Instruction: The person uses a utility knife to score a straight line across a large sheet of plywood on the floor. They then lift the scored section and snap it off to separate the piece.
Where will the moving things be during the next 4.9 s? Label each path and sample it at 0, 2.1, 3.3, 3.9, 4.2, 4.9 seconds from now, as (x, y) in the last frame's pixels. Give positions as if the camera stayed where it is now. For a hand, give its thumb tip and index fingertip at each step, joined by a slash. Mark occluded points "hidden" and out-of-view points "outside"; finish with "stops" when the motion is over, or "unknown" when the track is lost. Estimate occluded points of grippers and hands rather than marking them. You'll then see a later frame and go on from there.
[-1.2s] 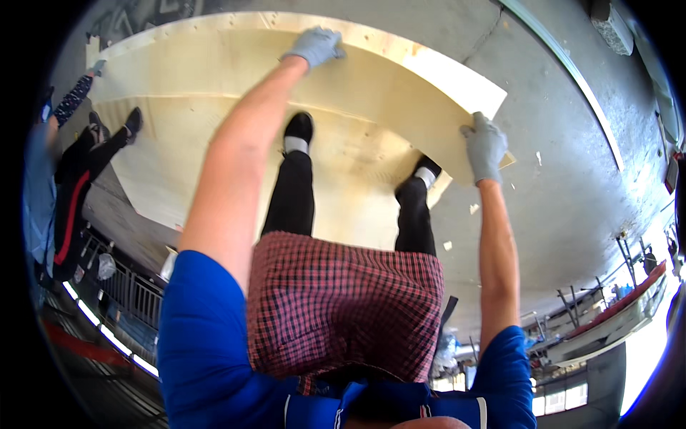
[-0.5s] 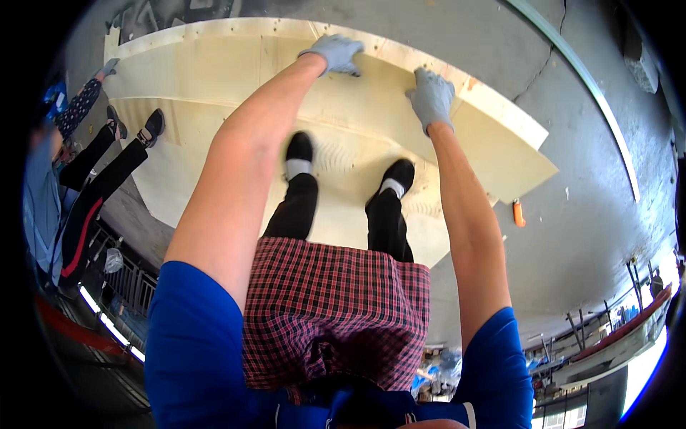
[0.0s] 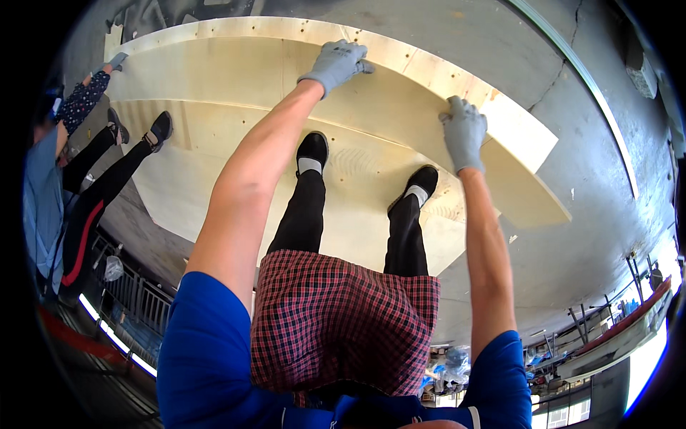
long narrow plywood strip: (322, 82) (300, 79) (251, 88) (270, 96) (251, 129) (293, 100)
left hand: (370, 65)/(357, 58) (341, 50)/(326, 48) (299, 66)/(286, 61) (335, 93)/(316, 83) (309, 137)/(302, 132) (387, 114)/(377, 100)
right hand: (442, 111)/(448, 100) (395, 81)/(401, 69) (345, 83)/(353, 64) (377, 100)/(384, 86) (363, 134)/(368, 128) (407, 110)/(410, 100)

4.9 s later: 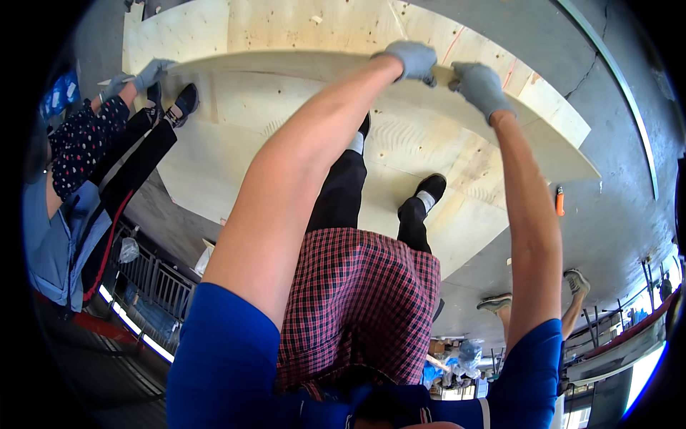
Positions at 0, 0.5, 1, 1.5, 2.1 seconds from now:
long narrow plywood strip: (334, 69) (326, 103) (333, 116) (331, 118) (329, 89)
left hand: (432, 87)/(421, 73) (406, 132)/(403, 125) (387, 160)/(395, 146) (383, 164)/(388, 154) (387, 109)/(401, 98)
right hand: (452, 84)/(454, 74) (440, 133)/(439, 130) (418, 169)/(421, 164) (407, 178)/(409, 166) (452, 120)/(449, 111)

